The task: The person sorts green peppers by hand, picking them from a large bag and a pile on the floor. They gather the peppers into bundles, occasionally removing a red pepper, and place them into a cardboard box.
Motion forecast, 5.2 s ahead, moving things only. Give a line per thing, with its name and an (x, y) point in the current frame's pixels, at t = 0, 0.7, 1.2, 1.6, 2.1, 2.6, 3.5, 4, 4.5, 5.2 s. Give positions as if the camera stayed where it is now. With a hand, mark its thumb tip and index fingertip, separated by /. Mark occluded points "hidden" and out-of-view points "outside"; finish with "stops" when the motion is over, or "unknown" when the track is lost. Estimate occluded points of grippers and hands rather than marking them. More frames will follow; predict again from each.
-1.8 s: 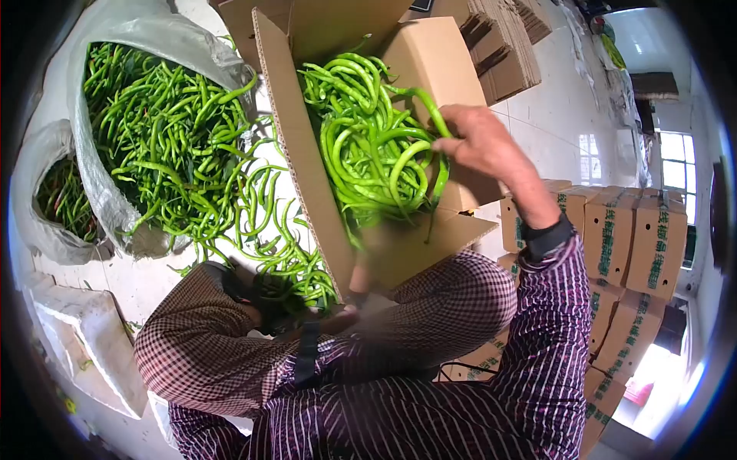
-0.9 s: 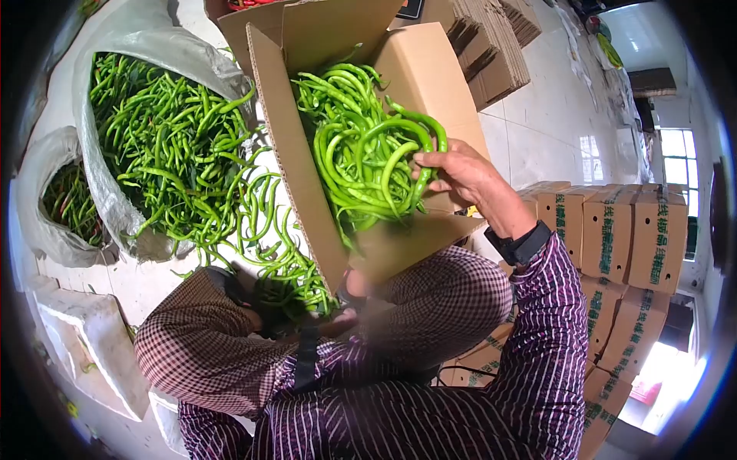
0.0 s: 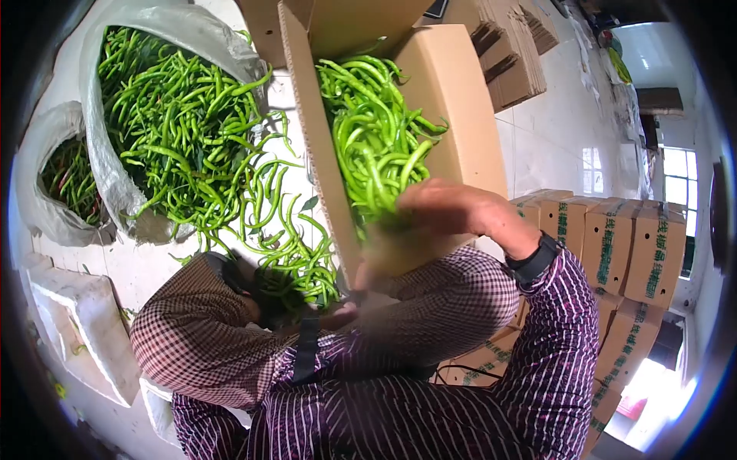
bunch of green peppers: hidden hidden hidden hidden (293, 176) (287, 201) (292, 189) (270, 201) (276, 216) (274, 199)
right hand: (420, 227)/(403, 215) (298, 342)/(280, 324) (281, 252)/(278, 244) (274, 220)/(287, 224) (284, 197)/(282, 196) (287, 215)/(292, 216) (285, 189)/(284, 193) (265, 207)/(264, 200) (272, 214)/(269, 215) (272, 184)/(269, 191)

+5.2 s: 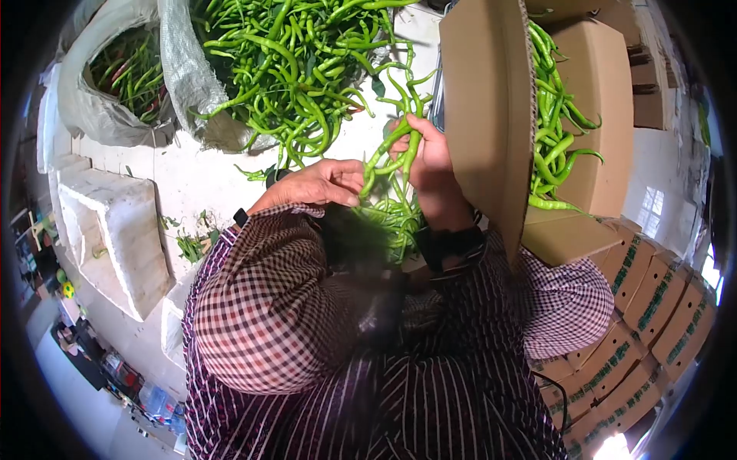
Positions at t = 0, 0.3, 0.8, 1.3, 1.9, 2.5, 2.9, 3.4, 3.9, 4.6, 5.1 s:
bunch of green peppers: (407, 132) (414, 117) (430, 114) (469, 127) (552, 190) (484, 198) (389, 196) (356, 173) (648, 139) (569, 149) hidden
short green pepper: (366, 186) (326, 202) (287, 228) (229, 367) hidden hidden hidden hidden hidden hidden hidden
left hand: (355, 204)/(371, 186) (317, 168)/(330, 163) (251, 173)/(277, 162) (226, 350)/(231, 315) (368, 343)/(380, 324) (482, 337)/(469, 268) (426, 250)/(425, 194) (400, 251)/(409, 151) (703, 180)/(693, 139) outside (249, 124)/(253, 112)
right hand: (410, 115)/(402, 122) (416, 106)/(409, 106) (435, 108)/(424, 105) (490, 167)/(467, 136) (593, 260)/(591, 201) (459, 280)/(482, 206) (453, 318)/(457, 264) (517, 330)/(505, 308) (456, 311)/(441, 303) (455, 276)/(430, 260) (364, 176)/(358, 176)

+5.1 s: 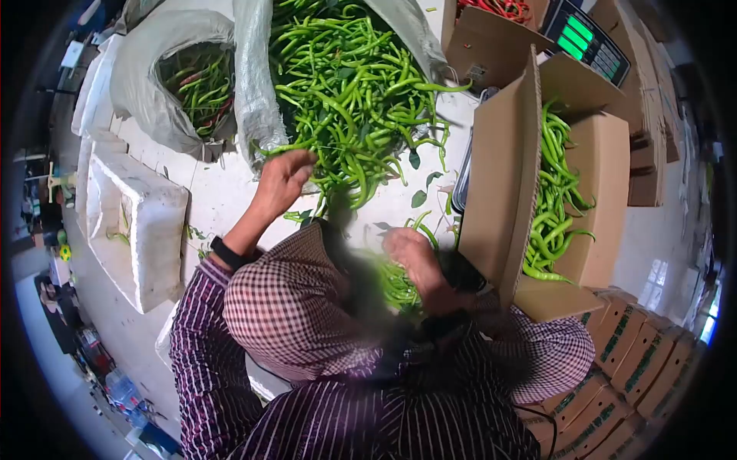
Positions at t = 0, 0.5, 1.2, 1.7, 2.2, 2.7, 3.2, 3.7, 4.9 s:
bunch of green peppers: hidden hidden hidden hidden hidden hidden (333, 169) (319, 169) (235, 106)
left hand: (310, 173)/(314, 163) (305, 132)/(287, 114) (320, 147)/(305, 119) (322, 128)/(308, 105) (342, 156)/(328, 130) (303, 149)/(302, 154) (336, 146)/(336, 144) (320, 145)/(317, 137) (240, 66)/(256, 44)
right hand: (393, 236)/(387, 235) (394, 161)/(396, 156) (379, 121)/(386, 124) (368, 121)/(369, 117) (398, 144)/(391, 128) (416, 138)/(423, 132) (343, 163)/(359, 149) (331, 190)/(336, 165) (374, 170)/(372, 158)

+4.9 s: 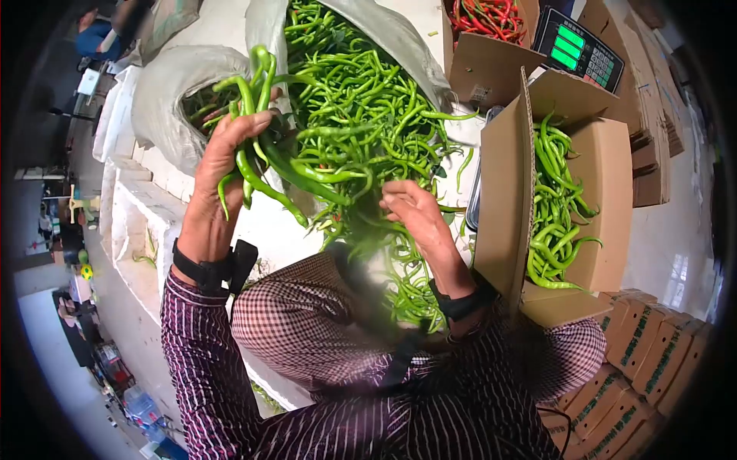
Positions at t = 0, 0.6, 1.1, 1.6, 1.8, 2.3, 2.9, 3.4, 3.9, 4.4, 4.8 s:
bunch of green peppers: (263, 149) (299, 296) (371, 354) (341, 325) (345, 320) (353, 310) (359, 306) (360, 299) (358, 306) (370, 321) (386, 320)
hooked green pepper: (265, 67) (344, 210) (429, 260) (532, 252) (548, 261) hidden hidden hidden hidden hidden hidden
long arched green pepper: hidden hidden hidden (360, 349) (365, 346) (386, 327) (382, 339) (437, 245) (642, 247) (606, 222) (606, 222)
left hand: (265, 117)/(276, 94) (314, 339)/(348, 232) (380, 375)/(413, 326) (330, 313)/(370, 271) (332, 309)/(368, 267) (339, 290)/(370, 256) (339, 262)/(364, 258) (337, 258)/(356, 247) (346, 276)/(375, 264) (351, 303)/(394, 278) (392, 324)/(413, 276)
right hand: (387, 198)/(385, 186) (476, 191)/(461, 159) (457, 256)/(444, 232) (553, 232)/(548, 215) (573, 239)/(574, 218) (520, 372)/(526, 335) (387, 356)/(379, 346) (443, 345)/(425, 325) (615, 308)/(624, 280) (429, 328)/(411, 323) (423, 339)/(404, 326)

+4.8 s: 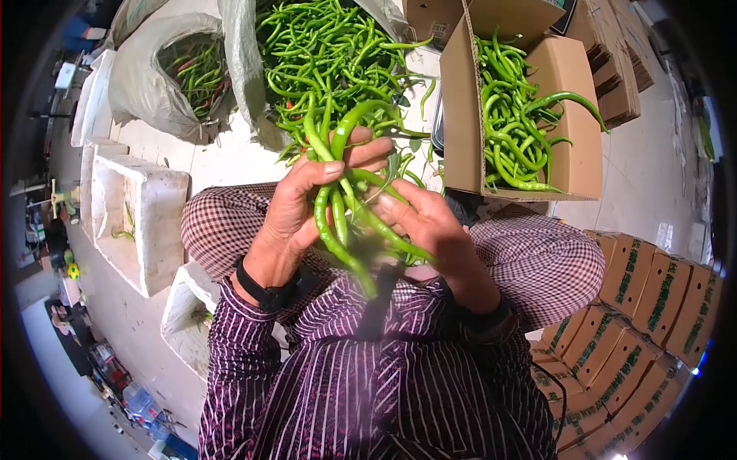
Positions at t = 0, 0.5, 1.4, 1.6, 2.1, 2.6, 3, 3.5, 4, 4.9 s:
bunch of green peppers: (337, 178) (370, 191) (335, 200) (335, 189) (338, 192) (373, 208) (389, 217) (409, 211) (385, 193) (680, 184)
slim green pepper: hidden hidden hidden hidden (314, 162) (359, 163) (326, 148) (303, 166) hidden hidden
left hand: (339, 164)/(364, 133) (394, 190)/(396, 166) (325, 139)/(346, 142) (326, 142)/(339, 140) (316, 138)/(340, 136) (350, 161)/(368, 148) (309, 140)/(325, 134) (290, 149)/(302, 138) (363, 181)/(379, 166) (329, 189)/(350, 173)
right hand: (382, 203)/(361, 196) (397, 187)/(411, 154) (449, 141)/(430, 104) (426, 168)/(430, 139) (444, 198)/(445, 190) (383, 232)/(377, 217) (394, 244)/(379, 229) (421, 205)/(395, 192) (374, 213)/(380, 179) (679, 202)/(668, 159)

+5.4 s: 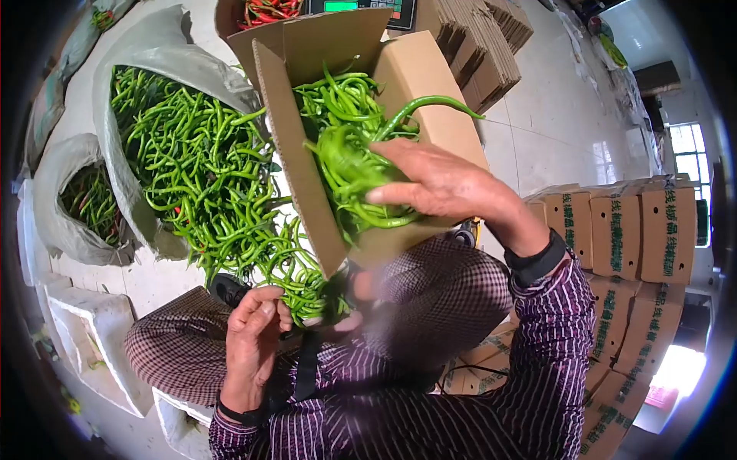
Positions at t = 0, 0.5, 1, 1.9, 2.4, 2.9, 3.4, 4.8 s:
long arched green pepper: (424, 101) (418, 126) (453, 129) hidden hidden hidden hidden hidden
bunch of green peppers: hidden hidden hidden hidden hidden (219, 233) (207, 232) (81, 217)
left hand: (268, 302)/(278, 291) (296, 276)/(304, 271) (300, 273)/(307, 268) (102, 289)/(106, 275) (204, 242)/(200, 233) (213, 236)/(183, 216) (198, 227)/(193, 220) (86, 226)/(87, 193)
right hand: (385, 176)/(386, 126) (429, 126)/(427, 113) (457, 133)/(470, 128) (368, 221)/(373, 197) (257, 273)/(259, 266) (226, 231)/(233, 212) (212, 233)/(209, 227) (207, 221)/(193, 214)

